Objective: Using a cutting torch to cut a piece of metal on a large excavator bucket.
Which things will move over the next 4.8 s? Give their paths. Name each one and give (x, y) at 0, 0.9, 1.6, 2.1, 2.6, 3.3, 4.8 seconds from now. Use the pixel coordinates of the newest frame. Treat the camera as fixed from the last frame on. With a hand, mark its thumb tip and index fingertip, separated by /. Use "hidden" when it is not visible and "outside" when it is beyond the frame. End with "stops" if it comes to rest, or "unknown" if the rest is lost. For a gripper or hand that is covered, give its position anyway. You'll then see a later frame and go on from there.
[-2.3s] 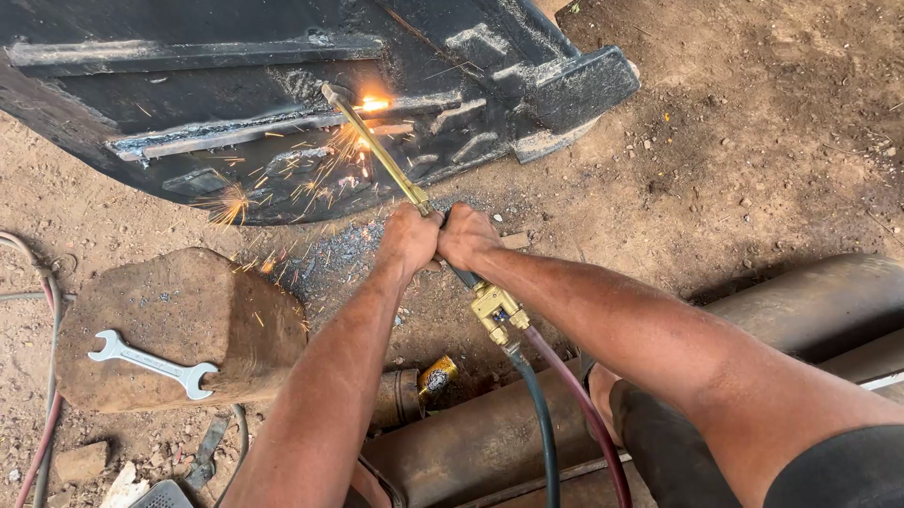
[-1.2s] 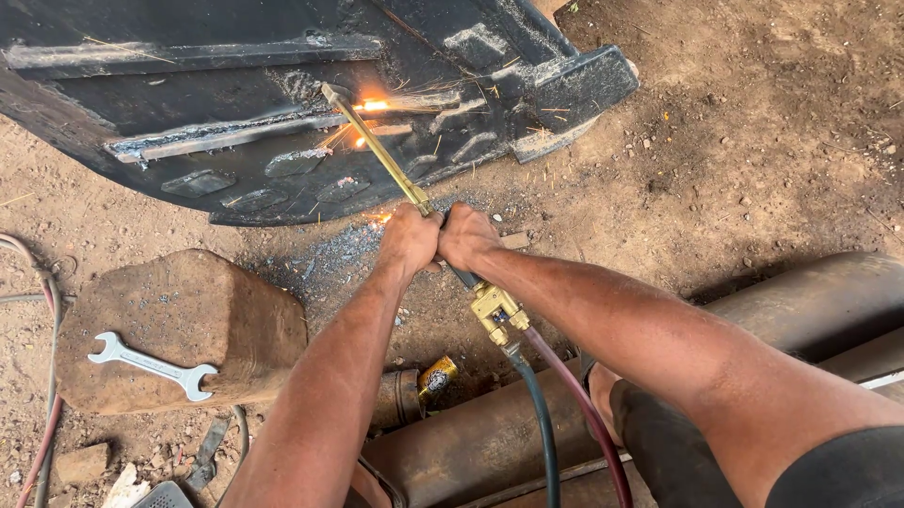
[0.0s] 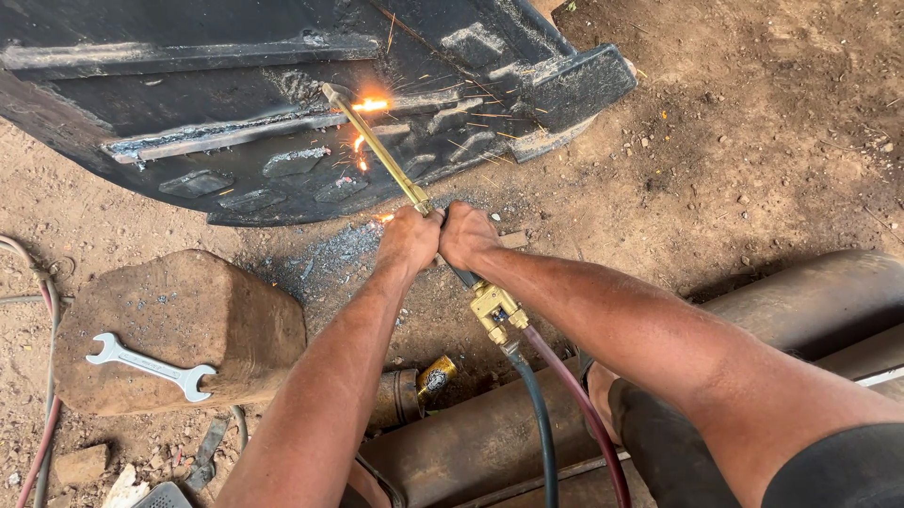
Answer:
brass cutting torch with hoses: (424, 206) (427, 215) (413, 223) (413, 226) (423, 214) (413, 223) (413, 224)
left hand: (440, 210)/(427, 235) (441, 213)/(441, 231) (430, 229)/(425, 247) (431, 231)/(410, 239) (401, 233)/(408, 243) (404, 236)/(408, 242) (408, 234)/(416, 246)
right hand: (439, 219)/(451, 227) (423, 237)/(443, 232) (409, 247)/(428, 236) (428, 227)/(431, 229) (422, 238)/(441, 227) (413, 238)/(431, 234) (415, 242)/(434, 235)

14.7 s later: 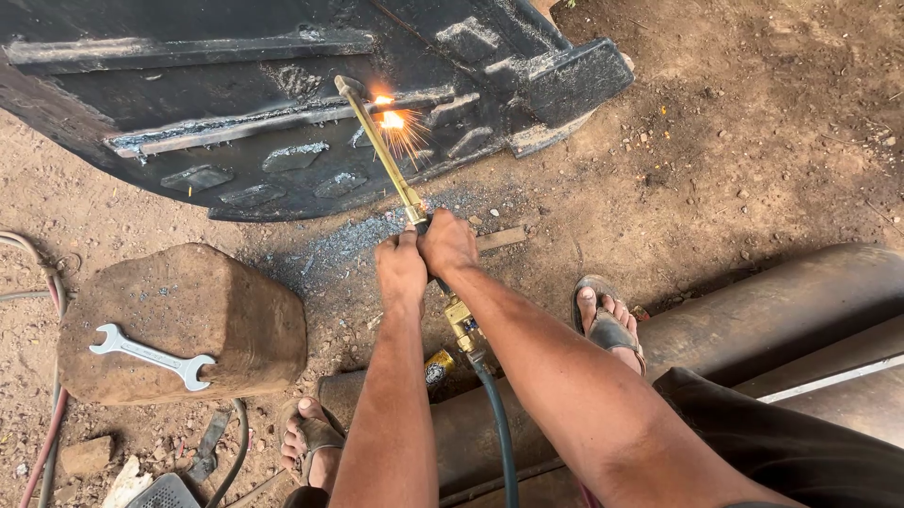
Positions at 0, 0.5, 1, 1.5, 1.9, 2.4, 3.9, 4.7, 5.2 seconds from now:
brass cutting torch with hoses: (417, 214) (419, 213) (428, 213) (432, 208) (420, 203) (440, 198) (471, 213) (467, 215) (467, 219)
left hand: (408, 227)/(417, 238) (410, 227)/(416, 238) (419, 225)/(432, 232) (449, 206)/(439, 226) (444, 204)/(442, 216) (461, 200)/(466, 213) (485, 220)/(467, 229) (477, 221)/(463, 232) (476, 224)/(463, 237)
right hand: (417, 232)/(434, 231) (417, 232)/(433, 235) (433, 228)/(445, 226) (442, 224)/(455, 229) (438, 228)/(449, 226) (456, 233)/(469, 230) (480, 251)/(494, 234) (474, 265)/(482, 238) (478, 263)/(482, 221)

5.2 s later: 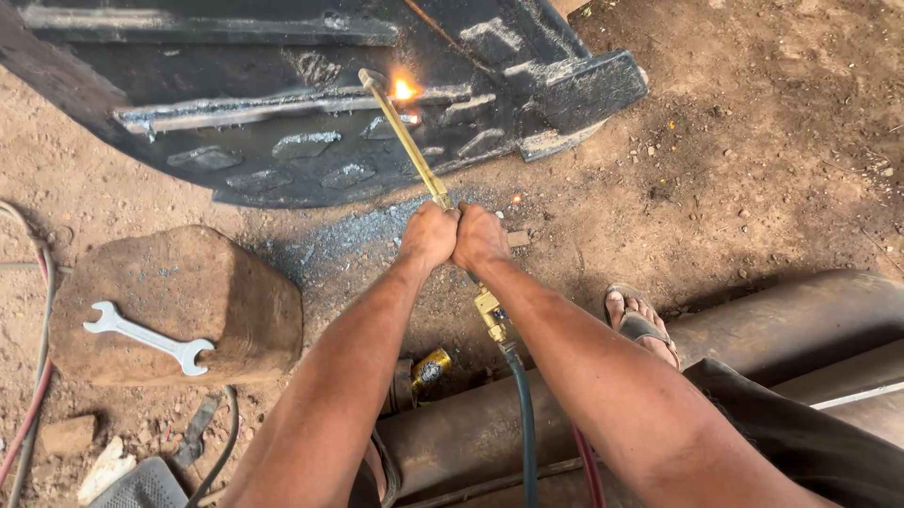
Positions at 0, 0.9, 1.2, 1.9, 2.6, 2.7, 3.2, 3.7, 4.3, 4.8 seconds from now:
right hand: (452, 247)/(460, 205) (464, 238)/(470, 226) (465, 232)/(470, 227) (465, 236)/(470, 225) (463, 231)/(470, 220) (463, 231)/(469, 220) (465, 232)/(467, 221) (461, 227)/(467, 221) (463, 227)/(464, 223) (463, 221)/(459, 208)

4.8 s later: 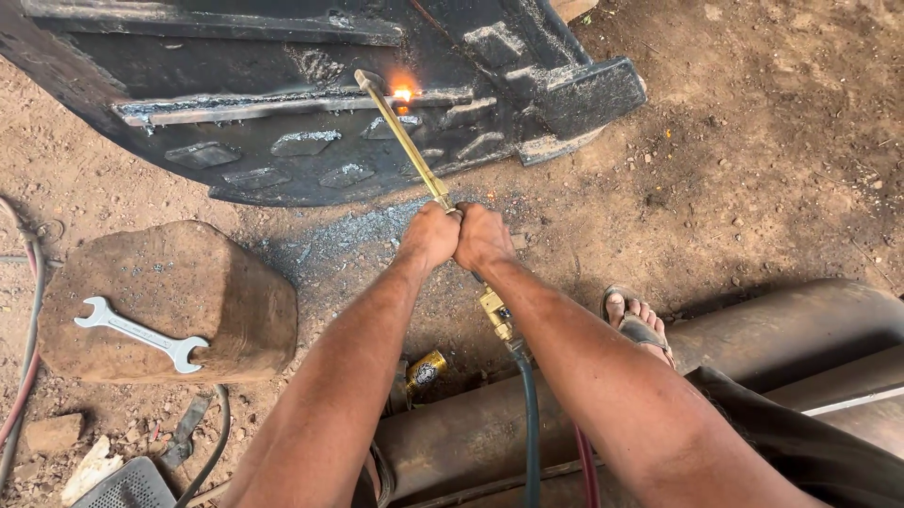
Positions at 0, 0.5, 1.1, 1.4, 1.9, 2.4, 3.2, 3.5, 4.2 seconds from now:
left hand: (459, 210)/(441, 220) (459, 212)/(447, 227) (460, 214)/(442, 218) (443, 223)/(426, 214) (459, 217)/(422, 222) (456, 223)/(440, 228) stops
right hand: (458, 223)/(454, 211) (466, 225)/(460, 207) (462, 227)/(459, 210) (450, 241)/(459, 224) (445, 243)/(450, 235) (460, 233)/(462, 237) (461, 233)/(466, 212) (459, 231)/(462, 229) (458, 232)/(460, 226)

